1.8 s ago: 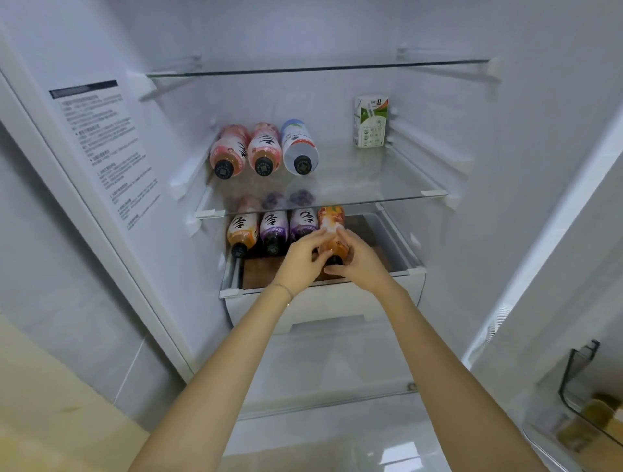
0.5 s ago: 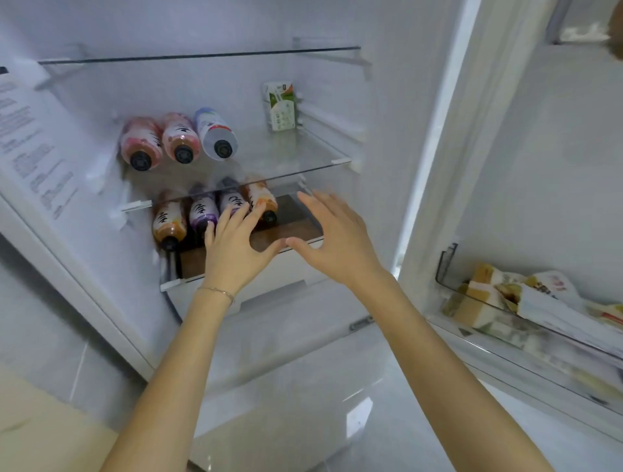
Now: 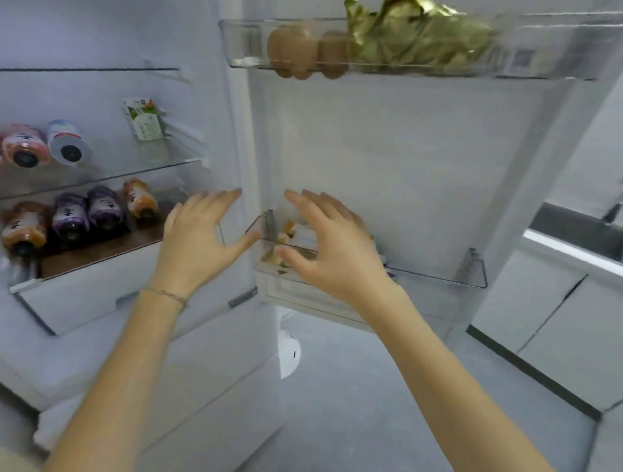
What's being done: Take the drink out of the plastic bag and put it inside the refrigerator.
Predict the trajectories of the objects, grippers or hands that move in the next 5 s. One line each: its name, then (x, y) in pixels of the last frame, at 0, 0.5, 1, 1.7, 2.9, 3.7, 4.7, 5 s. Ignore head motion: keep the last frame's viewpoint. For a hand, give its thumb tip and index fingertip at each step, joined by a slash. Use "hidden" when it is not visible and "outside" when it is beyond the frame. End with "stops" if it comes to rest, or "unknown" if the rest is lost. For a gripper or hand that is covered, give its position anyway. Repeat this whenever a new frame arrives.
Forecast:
left hand: (259, 230)/(238, 192) outside outside outside outside outside outside outside
right hand: (278, 244)/(289, 188) outside outside outside outside outside outside outside

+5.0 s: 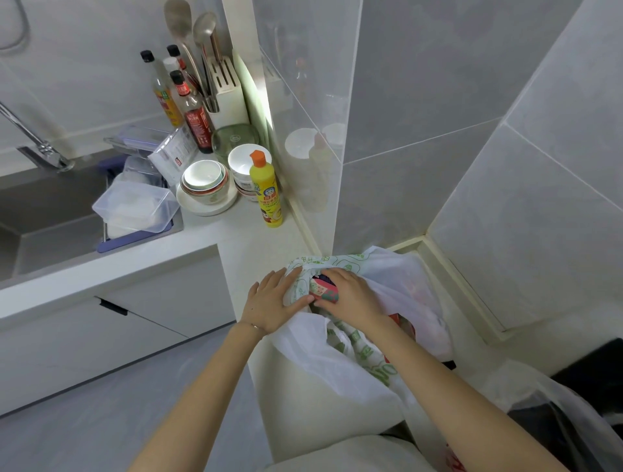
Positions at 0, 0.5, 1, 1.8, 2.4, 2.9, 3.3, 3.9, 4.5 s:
pink and blue carton with white cap: (324, 288) (319, 289) (338, 292) (354, 300) (287, 317) (279, 319) (277, 315) stops
white plastic bag with green print: (362, 321) (361, 319) (365, 329) (375, 355) (372, 330) (371, 326) (368, 325) (373, 326) (371, 342)
left hand: (310, 296)/(298, 265) (312, 310)/(293, 264) (326, 312)/(308, 262) (367, 312)/(354, 282) (302, 329)/(289, 309) (291, 325)/(278, 311) (290, 322)/(276, 312) (298, 331)/(274, 310) (291, 325)/(271, 313)
right hand: (314, 299)/(322, 269) (311, 307)/(319, 264) (325, 310)/(340, 273) (352, 330)/(366, 279) (328, 334)/(329, 320) (314, 324)/(318, 312) (308, 321)/(308, 330) (294, 333)/(304, 333) (310, 336)/(328, 351)

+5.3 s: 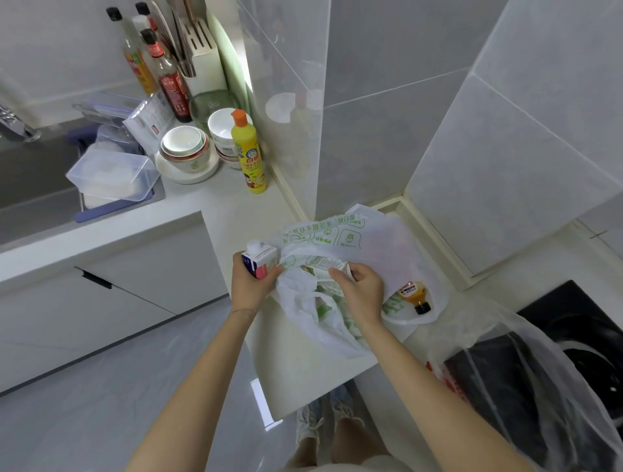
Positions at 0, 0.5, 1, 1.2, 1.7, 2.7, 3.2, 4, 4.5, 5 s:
pink and blue carton with white cap: (260, 261) (267, 233) (291, 250) (291, 259) (270, 377) hidden hidden hidden hidden hidden
green and white milk carton: (333, 272) (334, 250) (345, 236) (339, 237) (312, 343) hidden hidden hidden hidden hidden
left hand: (282, 268)/(257, 255) (280, 225)/(264, 208) (304, 239)/(296, 220) (304, 247)/(295, 224) (284, 374)/(264, 325) unknown
right hand: (331, 270)/(348, 287) (350, 226)/(357, 250) (378, 223)/(362, 228) (361, 232)/(355, 238) (343, 352)/(343, 349) unknown

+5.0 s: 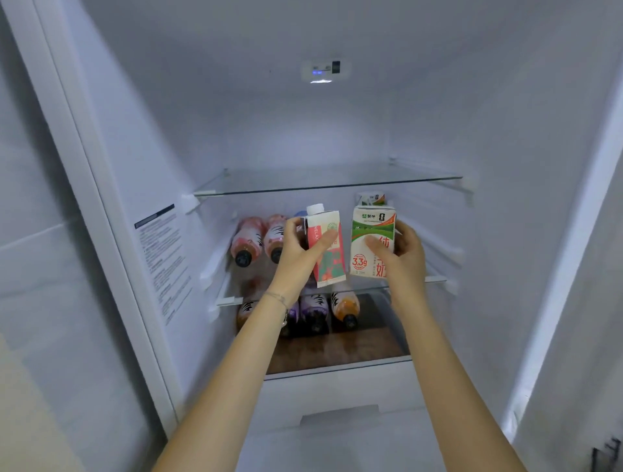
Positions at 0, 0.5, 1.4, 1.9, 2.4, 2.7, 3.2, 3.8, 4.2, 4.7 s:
pink and blue carton with white cap: (326, 246) (327, 247) (343, 224) (348, 221) (347, 223) (347, 217) (346, 217) (347, 216) (349, 215) (348, 210)
left hand: (332, 232)/(314, 220) (345, 232)/(319, 210) (349, 218)/(325, 204) (357, 219)/(353, 213) (351, 220)/(347, 207) (354, 216)/(345, 210) (352, 211)/(338, 212) (341, 225)/(340, 222) (340, 224)/(350, 215) (340, 221)/(329, 203)

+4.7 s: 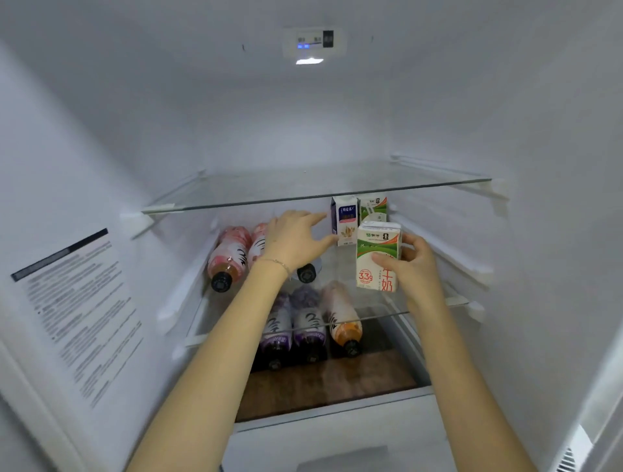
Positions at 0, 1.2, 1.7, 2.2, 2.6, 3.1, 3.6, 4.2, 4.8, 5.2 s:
green and white milk carton: (378, 257) (327, 229) (320, 222) (320, 224) (320, 224) (320, 224) hidden hidden hidden hidden
left hand: (337, 233)/(323, 211) (310, 272)/(286, 232) (313, 265)/(290, 229) (312, 281)/(287, 240) (351, 357)/(323, 295) outside unknown
right hand: (374, 255)/(393, 235) (321, 243)/(329, 241) (321, 240)/(326, 242) (325, 248)/(345, 224) (374, 334)/(404, 272) unknown

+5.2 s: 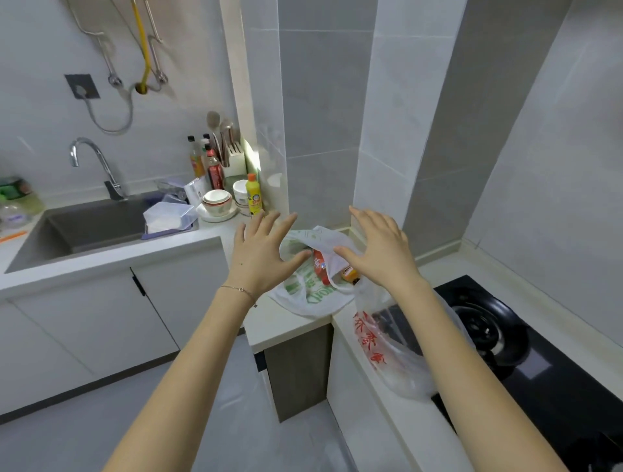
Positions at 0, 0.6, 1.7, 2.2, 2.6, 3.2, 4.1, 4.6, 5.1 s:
red bottle with red cap: (321, 267) (321, 267) (321, 267) (321, 267) (329, 265) (323, 239) (314, 239) (315, 233) (315, 241)
white plastic bag with green print: (313, 272) (313, 272) (313, 272) (310, 268) (310, 266) (306, 253) (306, 259) (311, 257) (313, 254)
left hand: (309, 249)/(293, 212) (311, 235)/(305, 216) (311, 254)/(323, 247) (313, 272)/(330, 250) (317, 267)/(331, 258) (328, 250)/(326, 239) (322, 252)/(317, 235) (330, 227)/(328, 225) (324, 252)/(322, 236)
right hand: (336, 243)/(354, 203) (328, 246)/(336, 224) (330, 266)/(333, 256) (348, 257)/(354, 250) (358, 252)/(354, 247) (337, 230)/(333, 231) (348, 248)/(358, 241) (364, 259)/(363, 255) (343, 269)/(359, 265)

